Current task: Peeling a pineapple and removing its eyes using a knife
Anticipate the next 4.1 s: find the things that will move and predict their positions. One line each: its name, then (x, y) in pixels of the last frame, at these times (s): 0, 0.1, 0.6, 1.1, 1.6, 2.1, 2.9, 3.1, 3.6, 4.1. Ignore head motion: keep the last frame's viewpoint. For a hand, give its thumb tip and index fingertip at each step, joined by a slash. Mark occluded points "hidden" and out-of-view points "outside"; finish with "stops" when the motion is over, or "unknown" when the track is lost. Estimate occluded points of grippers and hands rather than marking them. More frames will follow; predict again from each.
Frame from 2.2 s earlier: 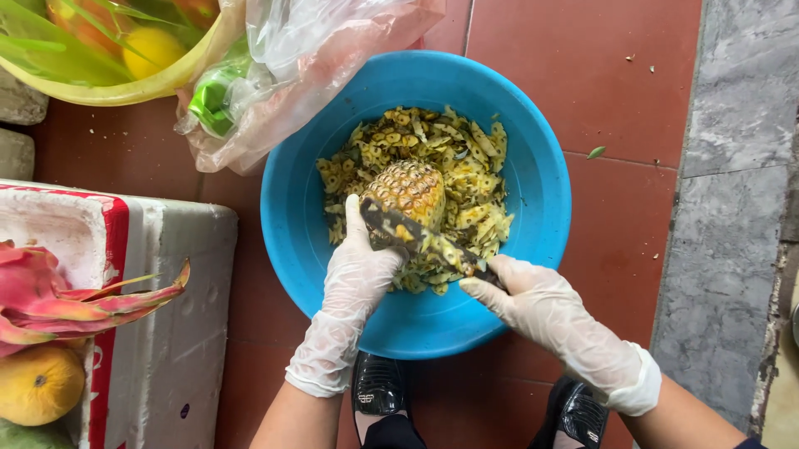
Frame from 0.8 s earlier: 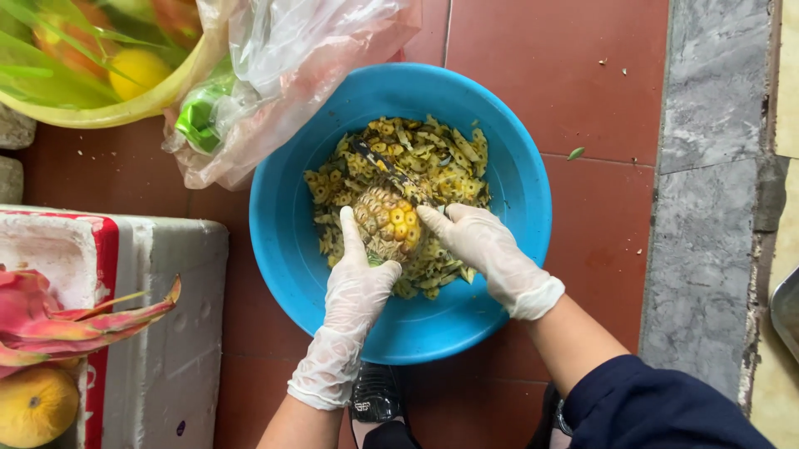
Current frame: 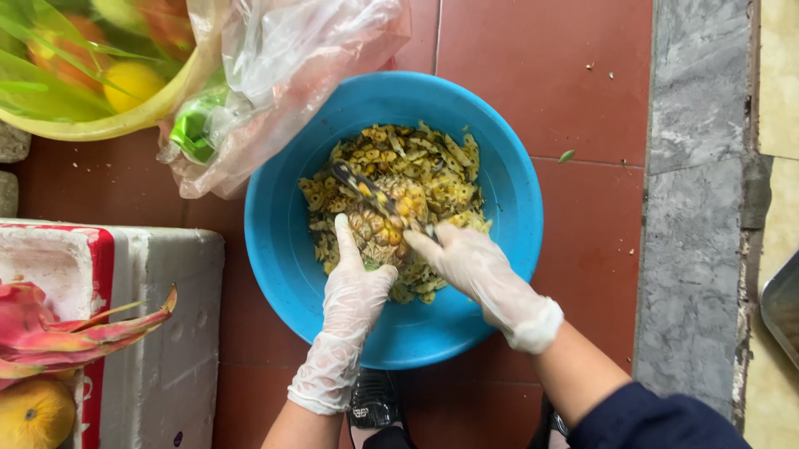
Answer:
dark-bladed knife: (385, 203) (402, 221) (387, 175) (402, 187) (417, 194) (384, 204) (384, 180) (403, 235) (380, 194) (394, 190)
left hand: (390, 267)/(336, 213) (388, 268)/(335, 212) (392, 272)/(337, 217) (388, 285)/(336, 225) (372, 268)/(324, 227) (385, 266)/(330, 225) (386, 265)/(329, 223) (383, 263)/(330, 223) (391, 265)/(333, 223) (379, 267)/(328, 226)
right hand: (406, 230)/(440, 252) (423, 249)/(455, 271) (410, 202)/(433, 233) (421, 211)/(444, 257) (431, 214)/(442, 272) (408, 234)/(441, 252) (408, 207)/(432, 247) (429, 267)/(462, 289) (402, 229)/(437, 245) (416, 219)/(443, 233)

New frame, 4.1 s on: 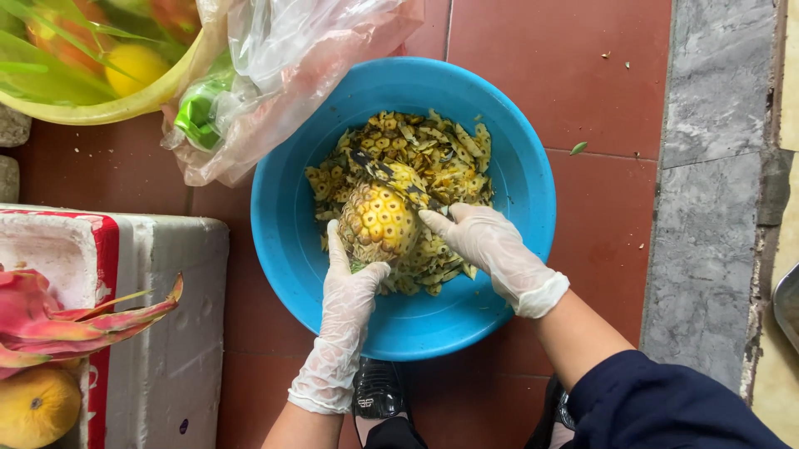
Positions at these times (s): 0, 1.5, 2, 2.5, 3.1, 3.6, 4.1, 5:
dark-bladed knife: (399, 183) (398, 237) (409, 229) (430, 167) (409, 252) (373, 189) (391, 196) (406, 175)
left hand: (384, 262)/(332, 219) (382, 258)/(337, 229) (379, 259)/(334, 228) (373, 248)/(346, 233) (388, 266)/(332, 224) (399, 262)/(337, 224) (386, 261)/(333, 226) (381, 277)/(334, 234)
right hand: (423, 213)/(449, 228) (427, 264)/(463, 276) (433, 257)/(471, 271) (453, 190)/(457, 239) (448, 288)/(474, 280) (398, 217)/(429, 232) (413, 226)/(447, 241) (418, 197)/(439, 243)

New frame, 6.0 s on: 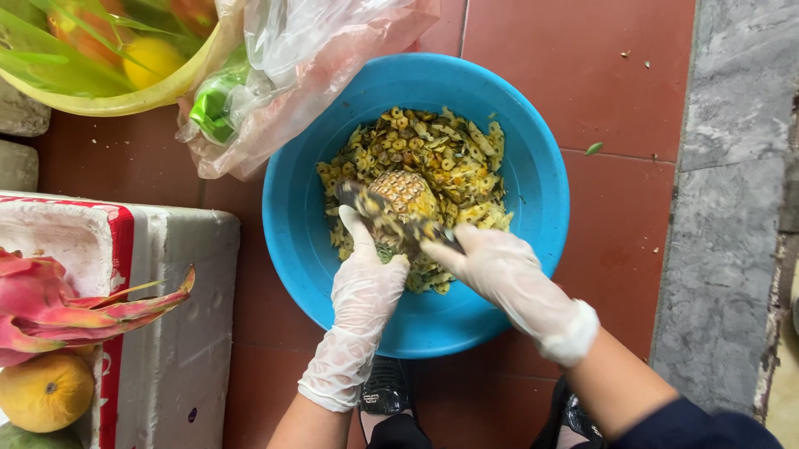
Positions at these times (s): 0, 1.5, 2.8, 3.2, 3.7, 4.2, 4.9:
pineapple: (398, 212) (390, 229) (358, 233) (385, 216) (389, 211) (382, 218) (382, 215)
dark-bladed knife: (399, 218) (411, 179) (449, 193) (416, 198) (403, 245) (393, 183) (387, 184)
left hand: (405, 260)/(342, 213) (391, 273)/(339, 223) (355, 293)/(315, 242) (395, 258)/(330, 214) (395, 257)/(370, 243) (393, 258)/(332, 216) (393, 257)/(333, 214)
right hand: (424, 245)/(462, 260) (421, 196)/(442, 245) (468, 208)/(492, 265) (450, 235)/(469, 266) (438, 282)/(473, 279) (414, 204)/(440, 243) (406, 209)/(430, 235)

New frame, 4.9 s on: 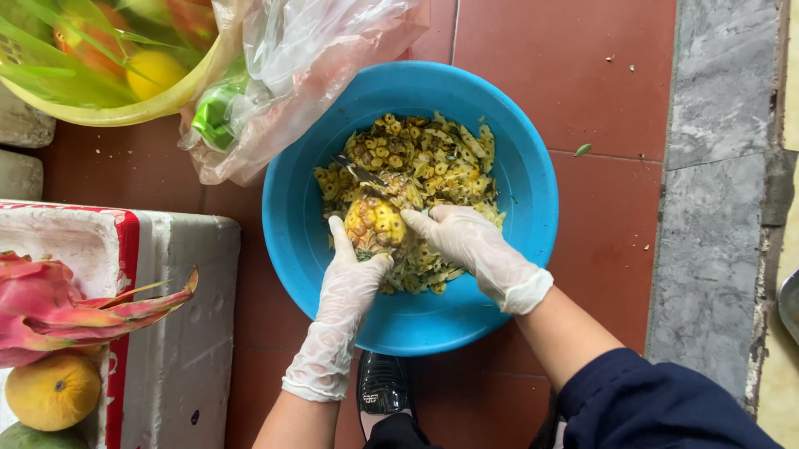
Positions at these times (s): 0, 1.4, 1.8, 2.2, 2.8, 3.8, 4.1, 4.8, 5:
dark-bladed knife: (385, 187) (407, 185) (432, 185) (458, 202) (396, 232) (375, 203) (410, 241) (409, 217) (384, 190)
left hand: (392, 257)/(333, 217) (386, 275)/(335, 225) (383, 272)/(334, 223) (381, 277)/(333, 226) (404, 268)/(339, 240) (411, 263)/(348, 231) (404, 261)/(352, 230) (406, 267)/(344, 235) (409, 270)/(345, 237)
right hand: (404, 210)/(428, 235) (427, 206)/(441, 252) (454, 209)/(463, 261) (484, 216)/(516, 256) (440, 267)/(465, 267) (416, 225)/(445, 235) (447, 269)/(479, 270) (435, 238)/(469, 249) (417, 211)/(442, 218)

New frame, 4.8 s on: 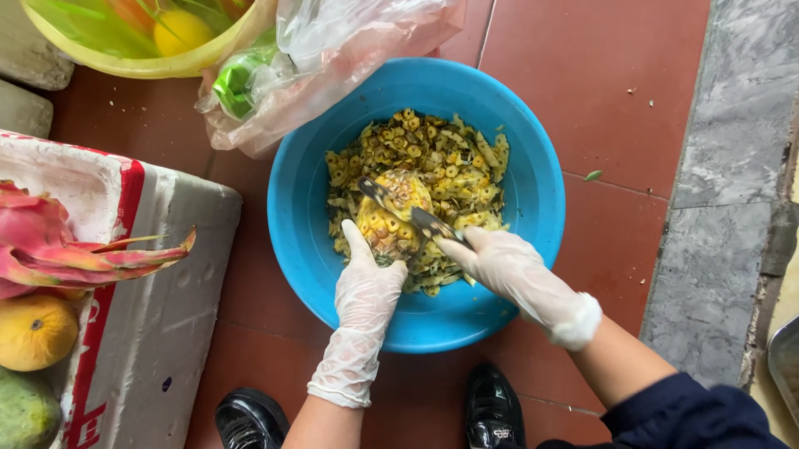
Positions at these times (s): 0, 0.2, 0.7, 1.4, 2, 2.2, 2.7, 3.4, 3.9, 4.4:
pineapple: (393, 216) (392, 218) (390, 226) (390, 227) (402, 217) (405, 218) (402, 219) (398, 225) (400, 234) (398, 234)
dark-bladed knife: (412, 216) (390, 185) (398, 184) (407, 179) (429, 256) (434, 256) (433, 241) (424, 231) (417, 186) (405, 198)
left hand: (402, 265)/(344, 224) (404, 268)/(345, 226) (397, 276)/(344, 230) (392, 275)/(341, 236) (414, 269)/(369, 248) (420, 272)/(368, 251) (412, 272)/(369, 251) (408, 280)/(369, 253) (409, 284)/(368, 251) (408, 287)/(370, 253)
right hand: (435, 239)/(467, 257) (421, 211)/(444, 222) (427, 201)/(446, 227) (423, 193)/(443, 237) (473, 291)/(505, 291) (472, 285)/(511, 288) (463, 269)/(495, 276) (462, 262)/(488, 278) (431, 209)/(462, 219) (426, 222)/(460, 239)

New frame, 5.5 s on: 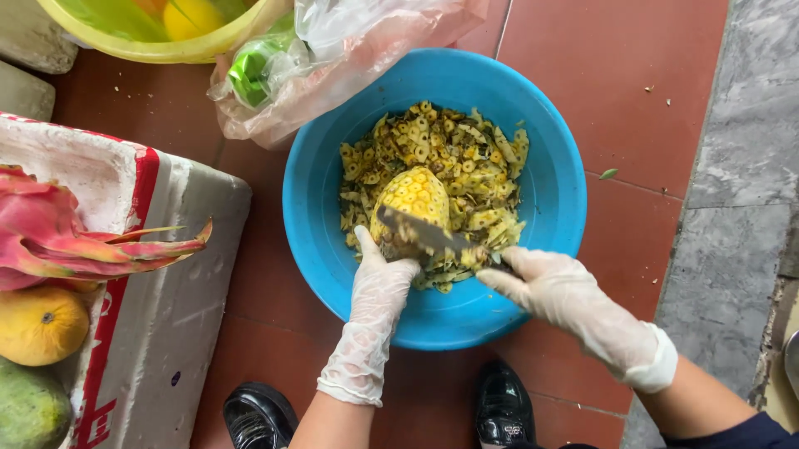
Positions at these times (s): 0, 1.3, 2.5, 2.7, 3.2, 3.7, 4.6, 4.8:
dark-bladed knife: (434, 238) (440, 188) (457, 154) (438, 223) (417, 213) (422, 199) (457, 165) (432, 232)
right hand: (483, 271)/(504, 261) (456, 209)/(484, 241) (475, 184)/(483, 237) (479, 256)/(501, 273) (447, 243)/(480, 254) (444, 222)/(476, 235) (476, 185)/(480, 242) (472, 258)/(497, 280)

